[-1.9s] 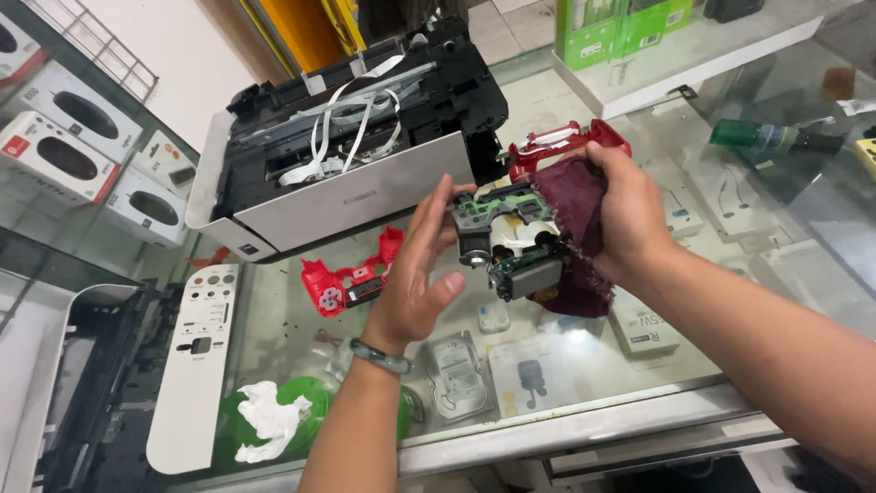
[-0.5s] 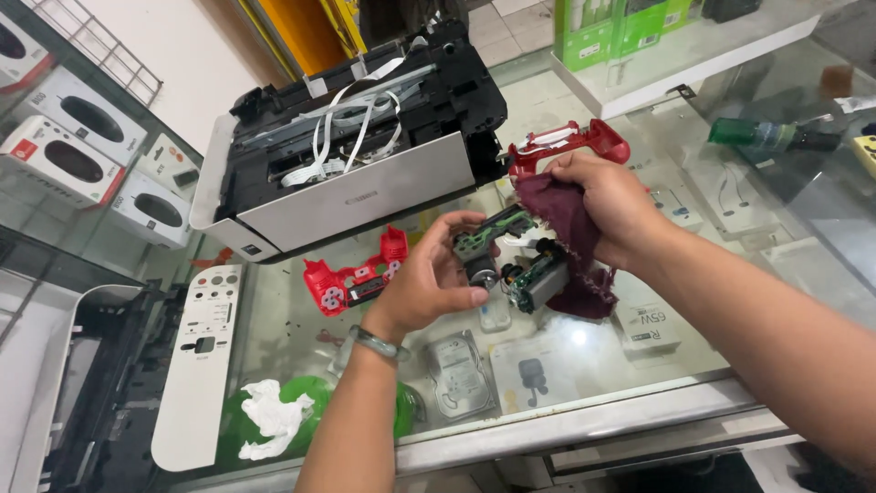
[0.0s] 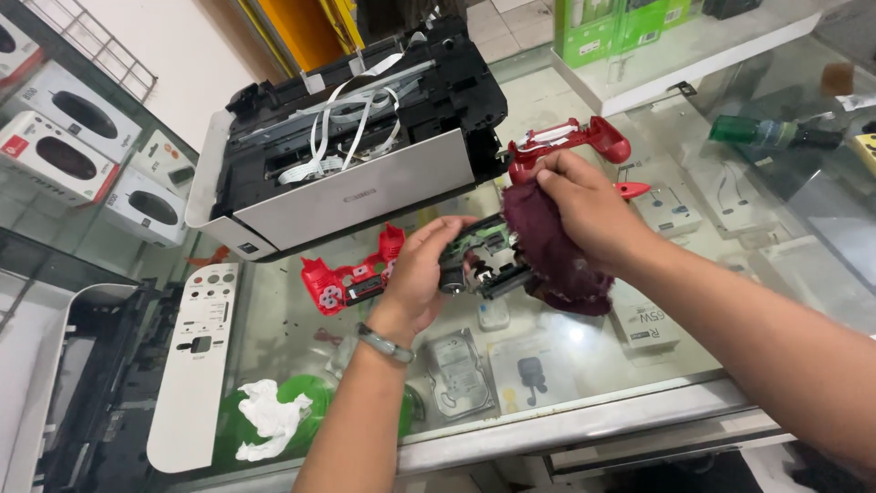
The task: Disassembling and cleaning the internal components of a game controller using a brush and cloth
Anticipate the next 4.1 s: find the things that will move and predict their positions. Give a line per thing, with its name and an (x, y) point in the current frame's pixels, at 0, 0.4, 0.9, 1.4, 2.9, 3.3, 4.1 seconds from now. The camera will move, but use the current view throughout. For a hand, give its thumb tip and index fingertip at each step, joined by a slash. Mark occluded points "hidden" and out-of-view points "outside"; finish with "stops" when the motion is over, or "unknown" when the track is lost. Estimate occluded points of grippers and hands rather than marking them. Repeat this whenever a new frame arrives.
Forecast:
game controller internal assembly: (486, 255) (469, 237) (451, 219) (444, 218) stops
maroon cloth: (550, 249) (640, 202) (673, 210) stops
left hand: (457, 222)/(473, 222) (426, 215)/(442, 211) (400, 211)/(411, 202) (392, 209)/(408, 203) (396, 210)/(411, 205) (390, 210)/(404, 204) (389, 214)/(400, 206)
right hand: (544, 175)/(526, 178) (643, 96)/(637, 102) (520, 207)/(512, 187) (504, 228)/(492, 179) (501, 237)/(487, 168) (512, 220)/(507, 204) (511, 211)/(496, 150)

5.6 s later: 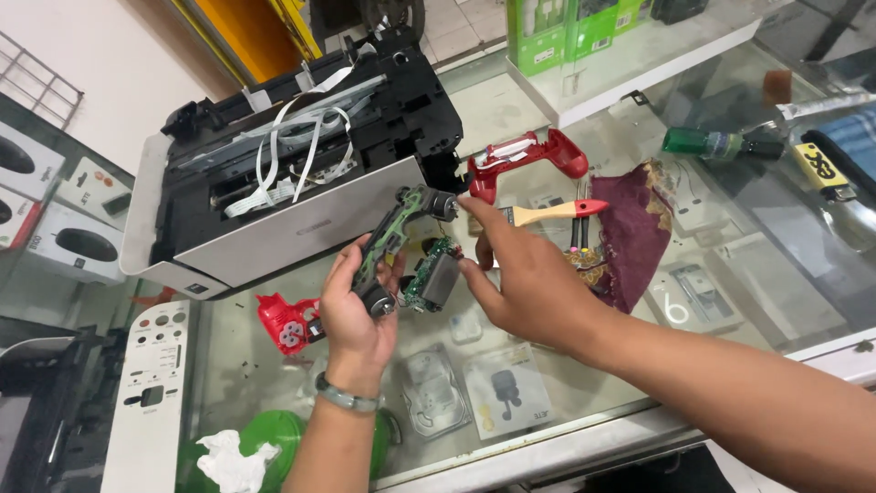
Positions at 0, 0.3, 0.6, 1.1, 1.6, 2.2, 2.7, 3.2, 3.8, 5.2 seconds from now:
game controller internal assembly: (411, 253) (411, 253) (415, 252) (428, 257) (426, 252) (420, 250) (426, 253) (418, 248) stops
maroon cloth: (632, 233) (632, 233) (632, 233) (632, 233) (632, 233) (632, 233) (632, 233) (632, 233) (632, 233) (588, 273)
left hand: (355, 250)/(370, 242) (359, 250)/(374, 243) (363, 252)/(377, 245) (377, 252)/(388, 247) (370, 249)/(384, 243) (365, 250)/(377, 244) (372, 250)/(385, 245) (363, 250)/(375, 244) stops
right hand: (468, 265)/(460, 202) (464, 274)/(457, 203) (466, 266)/(460, 199) (499, 236)/(480, 226) (488, 233)/(474, 207) (474, 263)/(450, 214) (485, 236)/(467, 203) (478, 252)/(460, 209) (495, 218)/(473, 184) (552, 249)/(550, 250)

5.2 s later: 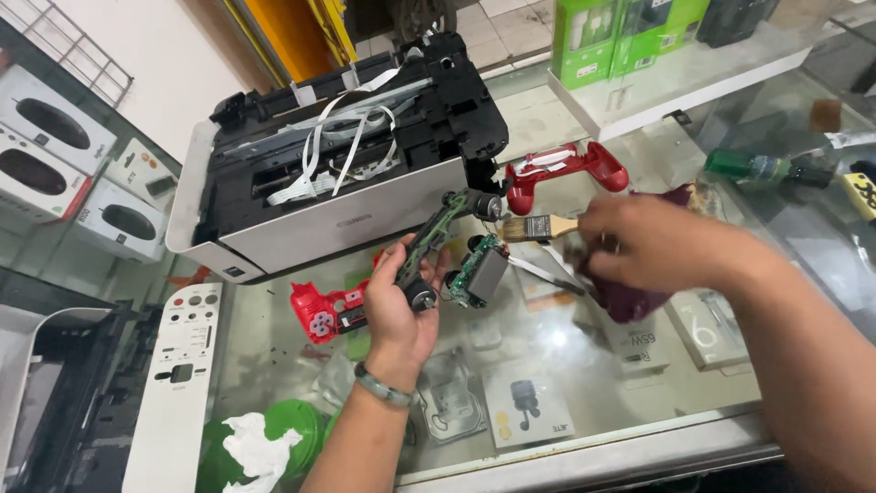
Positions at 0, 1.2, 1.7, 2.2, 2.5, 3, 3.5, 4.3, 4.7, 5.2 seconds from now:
game controller internal assembly: (452, 251) (456, 253) (484, 262) (487, 319) (484, 334) (470, 325) (468, 323) (464, 328) stops
maroon cloth: (632, 285) (662, 239) stops
curved metal tweezers: hidden (576, 170) (544, 201) (527, 253) (520, 267) (543, 256) (527, 274) (516, 277) stops
left hand: (402, 249)/(410, 242) (401, 242)/(415, 237) (428, 245)/(440, 244) (472, 277)/(475, 275) (497, 305)/(501, 278) (473, 270)/(473, 267) (462, 265)/(463, 262) (478, 268)/(475, 258) (480, 268)/(477, 257) (492, 274)/(486, 262)
right hand: (592, 259)/(589, 261) (562, 193)/(581, 185) (540, 195)/(538, 231) (517, 259)/(519, 278) (496, 262)/(502, 281) (531, 261)/(531, 257) (530, 279)/(528, 274) (522, 277)/(528, 280) (525, 271)/(541, 287) (537, 273)/(551, 296)

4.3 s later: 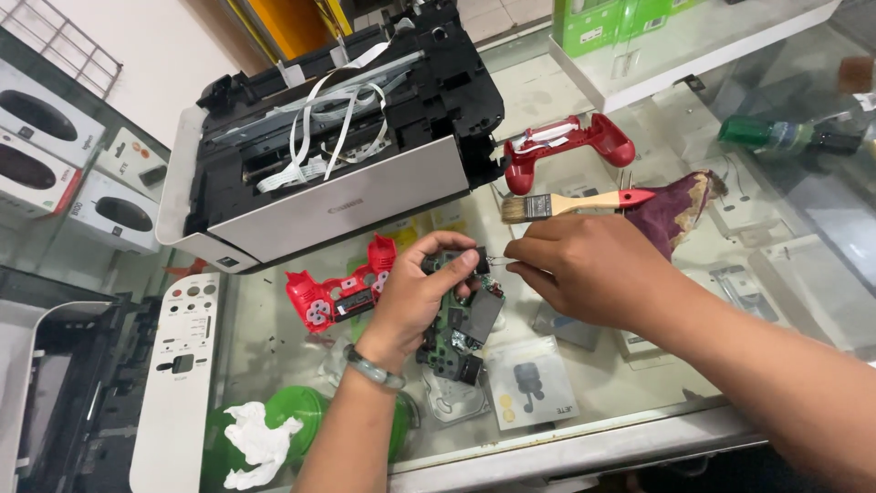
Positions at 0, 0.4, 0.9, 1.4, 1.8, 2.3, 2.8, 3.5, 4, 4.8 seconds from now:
curved metal tweezers: (512, 262) (506, 261) (506, 264) (497, 263) (507, 253) (513, 246) (505, 236) (507, 250) (504, 249) (499, 251)
left hand: (473, 253)/(470, 242) (475, 252)/(473, 241) (487, 259)/(482, 247) (480, 258)/(476, 245) (474, 249)/(471, 238) (473, 248)/(469, 238) (460, 240)/(461, 230) (440, 232)/(449, 225) (452, 240)/(459, 232) (456, 243)/(467, 235)
right hand: (518, 261)/(525, 264) (520, 256)/(538, 272) (534, 257)/(549, 281) (517, 250)/(531, 271) (523, 256)/(526, 260) (526, 239)/(527, 240) (515, 228)/(503, 230) (497, 259)/(490, 249) (495, 253)/(483, 249) (502, 246)/(490, 251)

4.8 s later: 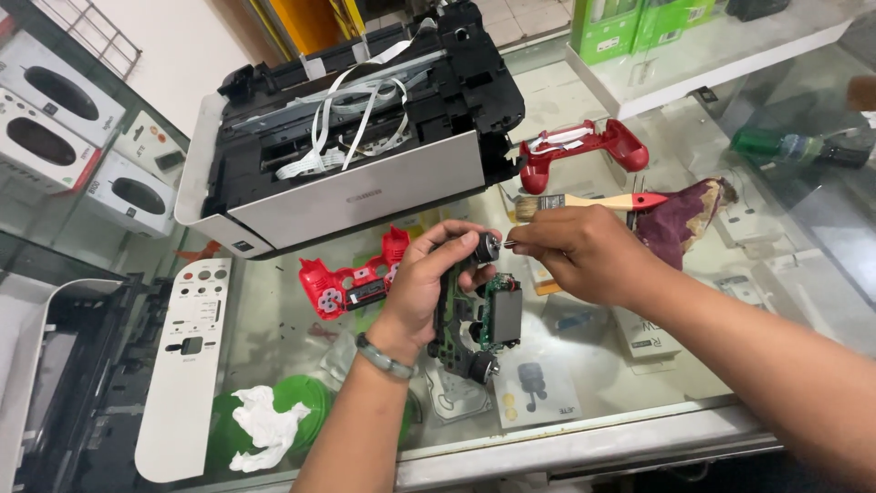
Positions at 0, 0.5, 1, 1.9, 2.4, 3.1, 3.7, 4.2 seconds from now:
curved metal tweezers: (515, 245) (520, 240) (534, 220) (516, 243) (511, 243) (523, 244) stops
left hand: (473, 235)/(484, 229) (489, 251)/(499, 247) (467, 230)/(476, 224) (463, 227)/(472, 222) (464, 229)/(475, 226) (486, 250)/(497, 247) (461, 226)/(468, 224) (470, 228)/(473, 222)
right hand: (518, 240)/(506, 245) (534, 218)/(517, 227) (527, 226)/(512, 215) (514, 250)/(501, 243) (518, 246)/(505, 241) (531, 224)/(522, 231) (522, 255)/(512, 248) (517, 255)/(511, 253)

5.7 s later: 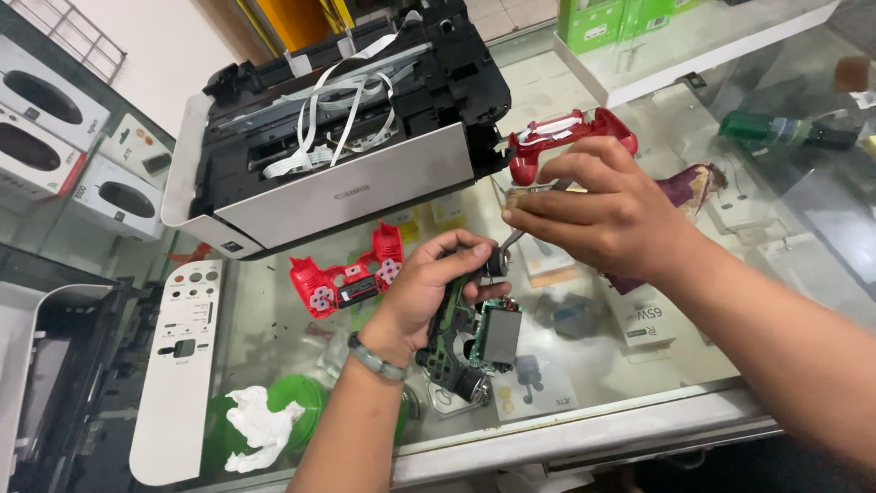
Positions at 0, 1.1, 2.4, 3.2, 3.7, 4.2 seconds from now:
game controller internal assembly: (472, 325) (461, 284) (467, 311) (472, 293) stops
curved metal tweezers: (527, 226) (511, 237) (511, 227) (529, 164) (526, 219) (511, 234)
left hand: (486, 246)/(494, 246) (437, 215)/(444, 214) (466, 232)/(476, 234) (457, 220)/(471, 221) (461, 223)/(477, 220) (468, 228)/(483, 227)
right hand: (521, 211)/(516, 221) (523, 242)/(512, 235) (532, 199)/(528, 218) (546, 168)/(524, 154) (536, 227)/(527, 211) (526, 230)/(530, 237)

